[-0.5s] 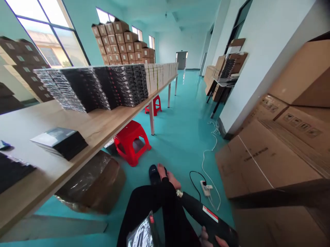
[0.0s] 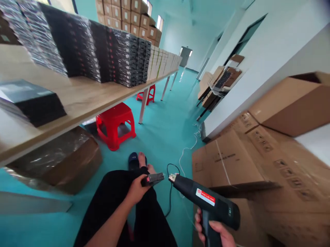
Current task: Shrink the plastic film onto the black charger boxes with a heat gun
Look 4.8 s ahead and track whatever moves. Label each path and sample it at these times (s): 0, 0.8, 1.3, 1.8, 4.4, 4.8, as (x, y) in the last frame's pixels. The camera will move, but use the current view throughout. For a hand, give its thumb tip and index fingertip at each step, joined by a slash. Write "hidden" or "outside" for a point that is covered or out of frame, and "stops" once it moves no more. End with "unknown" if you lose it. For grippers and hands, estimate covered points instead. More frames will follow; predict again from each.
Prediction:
dark teal heat gun: (209, 203) (196, 196) (177, 197) (194, 193) (174, 188) (167, 183)
black charger box in plastic film: (153, 180) (150, 189) (145, 192) (148, 186) (137, 188) (136, 191)
left hand: (152, 184)/(151, 177) (144, 195)/(148, 186) (142, 197)/(147, 190) (144, 192)/(146, 183) (136, 178)/(141, 181) (134, 176)/(141, 178)
right hand: (208, 219)/(200, 211) (198, 215)/(191, 212) (180, 215)/(174, 214) (194, 210)/(187, 209) (177, 206)/(171, 204) (169, 198)/(164, 196)

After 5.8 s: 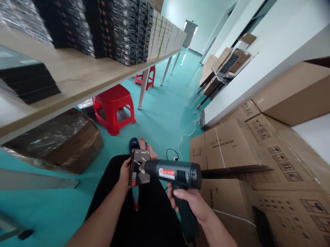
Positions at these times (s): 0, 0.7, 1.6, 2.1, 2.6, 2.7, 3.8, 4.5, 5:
dark teal heat gun: (174, 174) (178, 191) (188, 171) (170, 180) (176, 172) (179, 174) (174, 161) (180, 158) (178, 175)
black charger box in plastic film: (139, 167) (136, 164) (142, 173) (142, 172) (141, 169) (142, 170) (142, 172) (141, 170) (141, 168)
left hand: (132, 159)/(140, 159) (128, 156)/(138, 154) (141, 161)/(147, 163) (141, 162)/(145, 164) (136, 159)/(143, 161) (137, 159)/(144, 161) (140, 161)/(146, 163) (138, 160)/(146, 162) (137, 159)/(144, 160)
right hand: (174, 191)/(168, 186) (180, 208)/(173, 203) (189, 181)/(181, 179) (175, 199)/(169, 193) (179, 191)/(173, 190) (179, 191)/(173, 189) (178, 178)/(172, 175) (183, 173)/(178, 171) (182, 194)/(177, 191)

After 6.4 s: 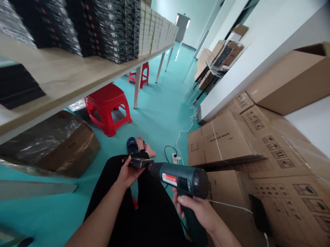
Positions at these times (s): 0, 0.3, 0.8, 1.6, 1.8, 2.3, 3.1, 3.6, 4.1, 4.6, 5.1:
dark teal heat gun: (178, 178) (177, 174) (178, 176) (187, 173) (185, 172) (191, 181) (186, 180) (189, 173) (184, 170) (176, 177) (172, 179)
black charger box in plastic film: (140, 163) (139, 162) (136, 160) (139, 160) (138, 161) (137, 161) (136, 164) (142, 175) (142, 175) (141, 174) (138, 172)
left hand: (131, 156)/(138, 154) (132, 157)/(139, 154) (130, 156)/(138, 153) (128, 155)/(138, 153) (129, 156)/(137, 153) (132, 165)/(134, 160) (131, 165)/(133, 161) (138, 169)/(139, 168) (139, 169)/(140, 168) (138, 167)/(139, 166) (134, 165)/(135, 165)
right hand: (176, 197)/(170, 192) (174, 194)/(168, 189) (180, 194)/(174, 189) (186, 187)/(179, 184) (185, 185)/(178, 182) (193, 197)/(185, 192) (186, 200)/(180, 196) (189, 187)/(181, 184) (185, 183)/(177, 181) (180, 195)/(174, 192) (178, 199)/(172, 195)

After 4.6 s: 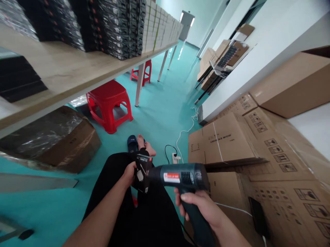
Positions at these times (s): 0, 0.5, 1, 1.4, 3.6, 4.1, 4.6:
dark teal heat gun: (178, 178) (174, 180) (181, 195) (191, 174) (176, 156) (173, 175) (166, 184)
black charger box in plastic film: (142, 173) (139, 171) (136, 168) (139, 168) hidden hidden hidden
left hand: (139, 166)/(140, 165) (136, 164)/(136, 164) (133, 159)/(139, 158) (135, 156)/(147, 159) unknown
right hand: (182, 197)/(175, 193) (180, 200)/(174, 196) (187, 219)/(178, 212) (192, 184)/(185, 182) (178, 169)/(173, 167) (181, 196)/(176, 195) (171, 208)/(166, 207)

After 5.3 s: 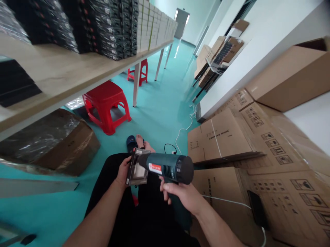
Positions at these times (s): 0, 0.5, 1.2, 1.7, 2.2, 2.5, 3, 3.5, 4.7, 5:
dark teal heat gun: (165, 167) (171, 151) (170, 177) (179, 167) (185, 171) (191, 178) (185, 184) (185, 181) (183, 188) (188, 174)
black charger box in plastic film: (137, 168) (137, 164) (137, 159) (139, 157) (137, 158) (137, 160) (137, 162) (137, 162) (139, 166) (142, 174)
right hand: (166, 188)/(160, 188) (173, 169)/(168, 168) (175, 192)/(169, 187) (178, 183)/(172, 179) (186, 186)/(178, 182) (193, 195)/(185, 189) (188, 204)/(180, 199) (186, 202)/(179, 196) (188, 207)/(180, 202) (190, 190)/(182, 185)

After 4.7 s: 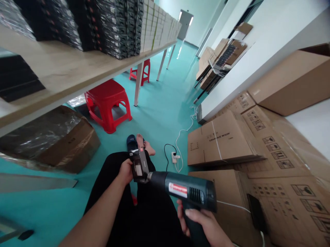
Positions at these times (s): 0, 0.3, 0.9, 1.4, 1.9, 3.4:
dark teal heat gun: (184, 189) (190, 176) (182, 178) (194, 174) (190, 172) (198, 171)
black charger box in plastic film: (140, 165) (142, 173) (143, 172) (148, 165) (148, 165) (151, 163)
left hand: (135, 163)/(137, 161) (139, 167)/(140, 166) (139, 167)/(141, 165) (142, 167)/(145, 158) (141, 167)/(145, 159) (144, 166)/(147, 159)
right hand: (188, 210)/(180, 204) (191, 192)/(183, 187) (186, 198)/(179, 195) (196, 191)/(189, 186) (192, 188)/(186, 185) (201, 183)/(193, 182)

